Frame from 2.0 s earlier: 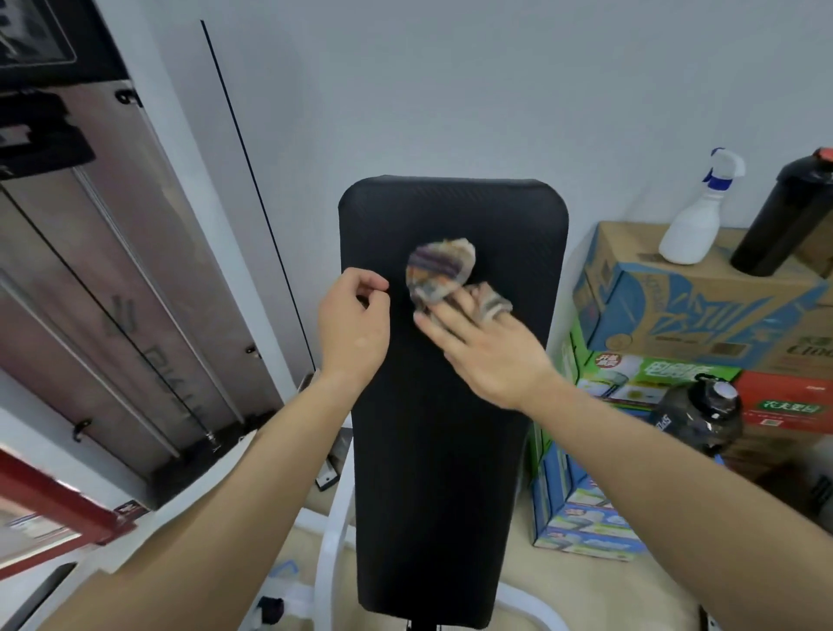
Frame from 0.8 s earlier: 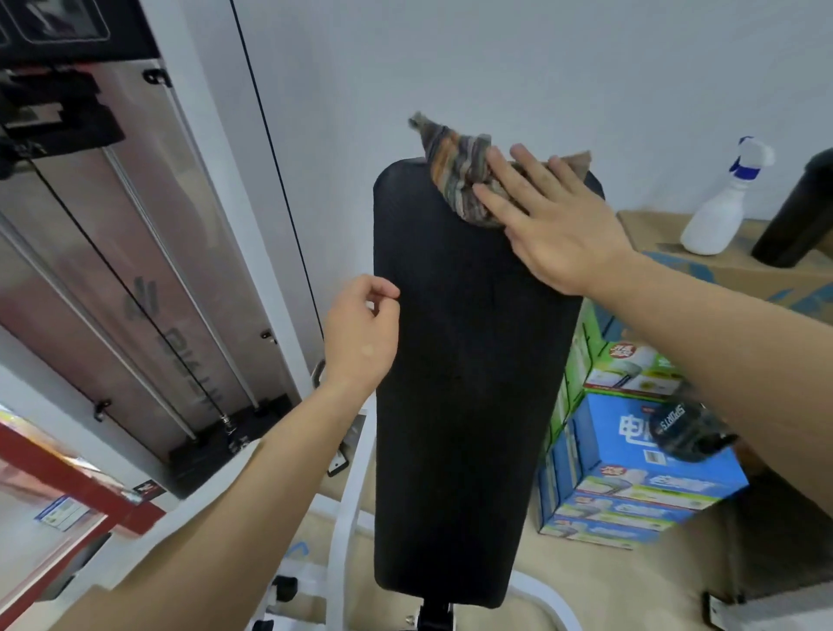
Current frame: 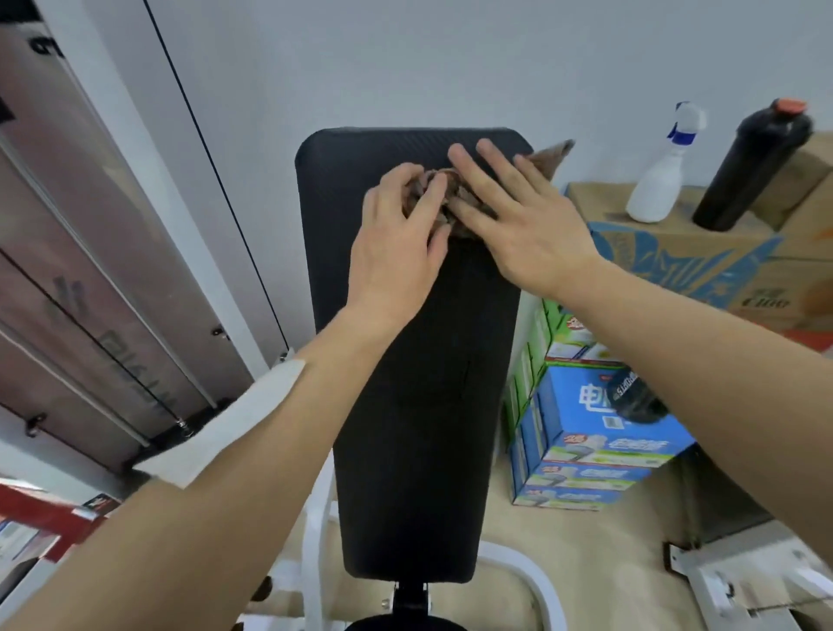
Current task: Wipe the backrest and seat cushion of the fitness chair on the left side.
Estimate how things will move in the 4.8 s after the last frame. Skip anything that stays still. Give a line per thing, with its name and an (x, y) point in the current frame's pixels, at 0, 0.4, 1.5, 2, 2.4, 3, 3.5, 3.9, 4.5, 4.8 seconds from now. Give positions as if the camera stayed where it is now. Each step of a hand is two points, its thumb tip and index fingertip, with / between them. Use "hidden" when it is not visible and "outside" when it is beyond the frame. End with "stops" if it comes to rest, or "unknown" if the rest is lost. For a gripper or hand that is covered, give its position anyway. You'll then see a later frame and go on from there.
striped multicolored towel: (462, 199) (461, 302) (393, 295) (390, 442) (389, 544) (375, 433) (403, 580) (463, 406) (446, 383) (430, 438)
left hand: (441, 229)/(436, 175) (422, 312)/(418, 306) (371, 304)/(363, 303) (366, 454)/(362, 460) (367, 551)/(363, 558) (355, 440)/(355, 431) (381, 599)/(385, 590) (440, 401)/(446, 392) (413, 387)/(414, 380) (407, 448)/(410, 440)
right hand: (489, 219)/(457, 181) (466, 327)/(444, 295) (400, 309)/(397, 298) (392, 451)/(385, 447) (393, 557)/(380, 548) (388, 442)/(382, 430) (413, 592)/(408, 585) (485, 417)/(473, 401) (452, 405)/(450, 386) (443, 456)/(439, 440)

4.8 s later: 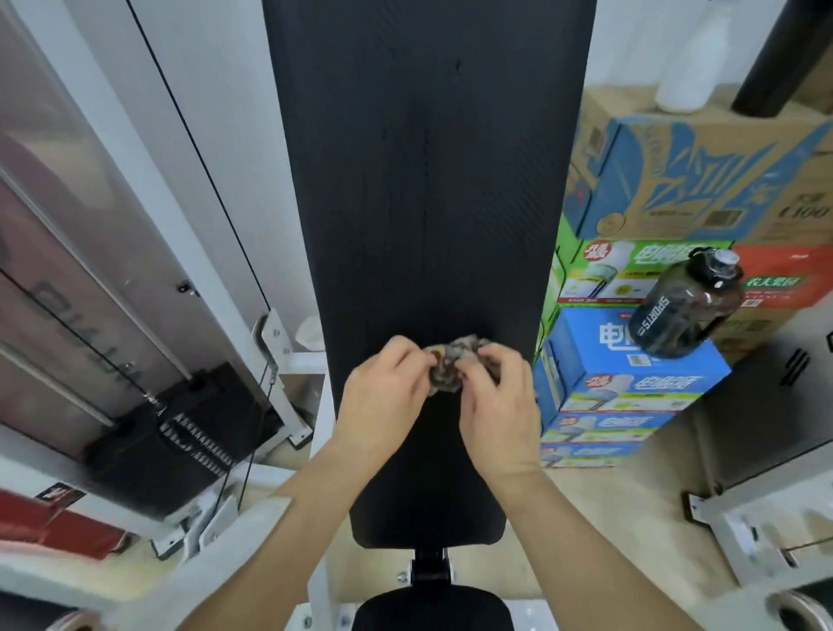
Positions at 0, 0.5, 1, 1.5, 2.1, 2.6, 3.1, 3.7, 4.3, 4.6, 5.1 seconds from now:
striped multicolored towel: (456, 360) (430, 273) (508, 257) (339, 283) (452, 78) (431, 17) (432, 7) outside (431, 347) (425, 123) (417, 304)
left hand: (427, 374)/(430, 363) (426, 207)/(450, 206) (421, 230)/(434, 190) (479, 144)/(533, 74) outside outside outside outside (419, 351)/(407, 296) (410, 109)/(377, 14) (413, 319)/(395, 267)
right hand: (472, 381)/(466, 362) (466, 295)/(416, 240) (506, 129)/(520, 219) (450, 213)/(405, 199) outside outside outside outside (445, 338)/(478, 286) (444, 91)/(491, 2) (429, 295)/(462, 243)

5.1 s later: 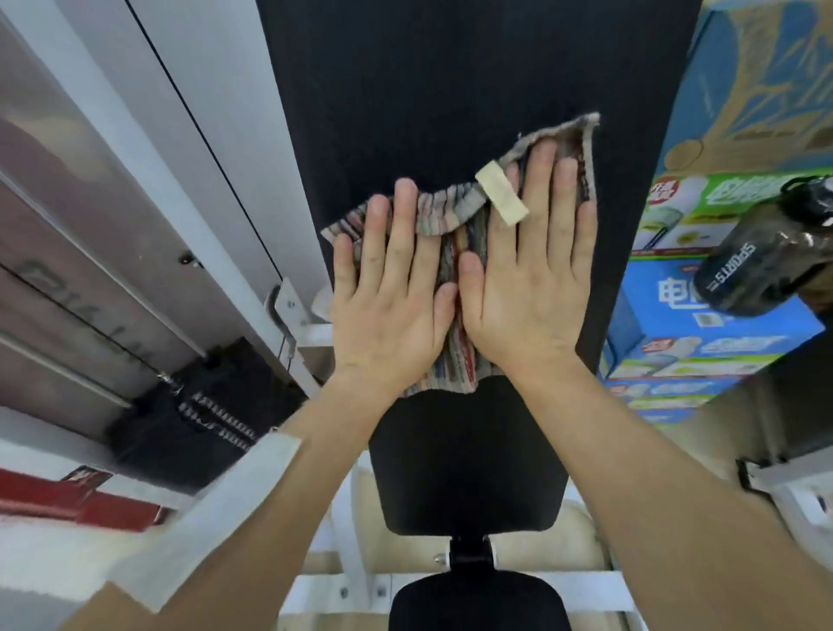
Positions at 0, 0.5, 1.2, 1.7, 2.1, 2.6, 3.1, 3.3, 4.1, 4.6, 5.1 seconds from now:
striped multicolored towel: (458, 258) (472, 500) (510, 472) (396, 460) outside outside outside outside (595, 257) (603, 285) (581, 382)
left hand: (452, 279)/(428, 205) (465, 504)/(466, 475) (491, 479)/(506, 450) (381, 466)/(354, 428) (393, 11)/outside outside outside outside (574, 215)/(624, 111) (570, 287)/(614, 214) (568, 390)/(607, 336)
right hand: (473, 245)/(521, 165) (478, 495)/(491, 465) (519, 453)/(546, 424) (388, 454)/(371, 421) outside outside outside outside (650, 197)/(618, 183) (632, 256)/(596, 248) (614, 336)/(585, 312)

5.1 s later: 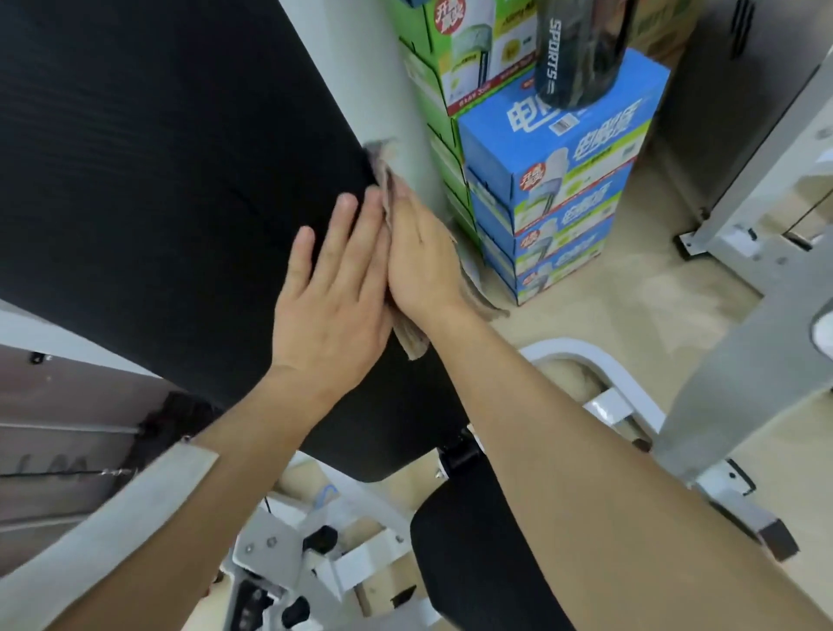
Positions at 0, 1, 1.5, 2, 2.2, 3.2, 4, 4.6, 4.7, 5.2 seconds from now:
striped multicolored towel: (406, 260) (481, 422) (460, 438) (374, 489) (390, 485) (254, 411) (156, 366) outside outside hidden
left hand: (389, 277)/(378, 201) (446, 462)/(457, 463) (433, 452)/(466, 442) (360, 503)/(376, 478) (379, 497)/(390, 487) (244, 418)/(264, 398) (134, 361)/(177, 341) outside outside unknown
right hand: (401, 196)/(373, 186) (493, 396)/(471, 386) (468, 422)/(452, 415) (387, 464)/(360, 464) (395, 467)/(380, 465) (299, 434)/(284, 446) (47, 268)/outside outside outside unknown

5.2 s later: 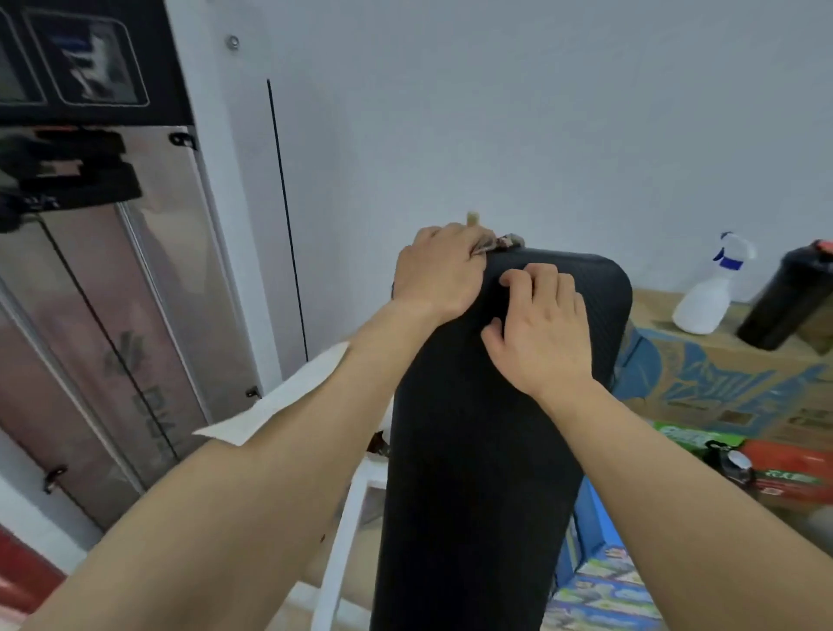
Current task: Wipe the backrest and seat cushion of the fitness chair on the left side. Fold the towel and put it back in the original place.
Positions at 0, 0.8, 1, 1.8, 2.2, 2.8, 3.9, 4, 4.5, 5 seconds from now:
striped multicolored towel: (479, 246) (397, 381) (388, 514) outside outside hidden hidden hidden hidden hidden
left hand: (473, 250)/(492, 235) (399, 368)/(411, 372) (392, 485)/(392, 474) outside outside unknown
right hand: (499, 326)/(513, 287) (490, 352)/(507, 306) (473, 431)/(477, 389) outside outside unknown

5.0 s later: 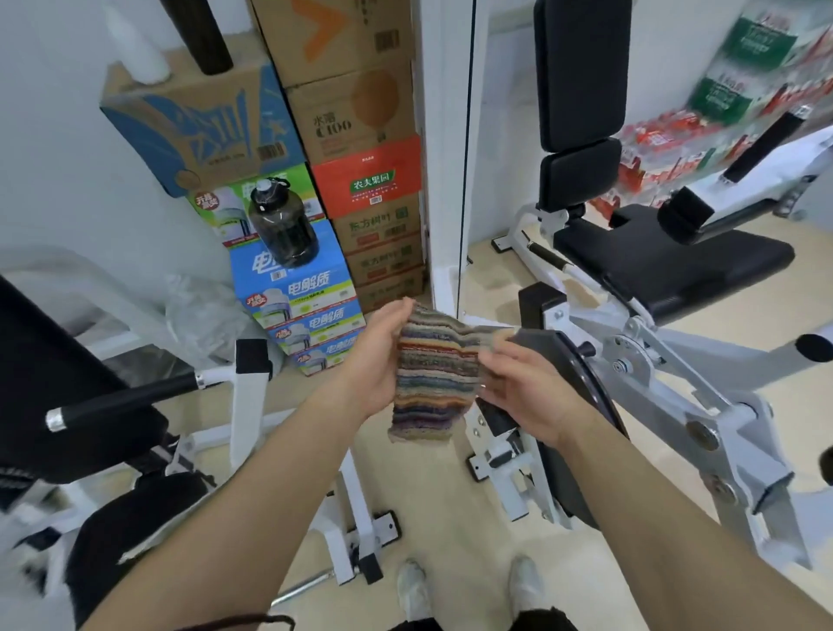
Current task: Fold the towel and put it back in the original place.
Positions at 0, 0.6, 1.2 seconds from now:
striped multicolored towel: (436, 371) (497, 426) (493, 416)
left hand: (421, 307)/(430, 312) (482, 425)/(481, 416) (479, 417)/(464, 392)
right hand: (475, 352)/(459, 354) (523, 435)/(511, 431) (514, 410)/(502, 393)

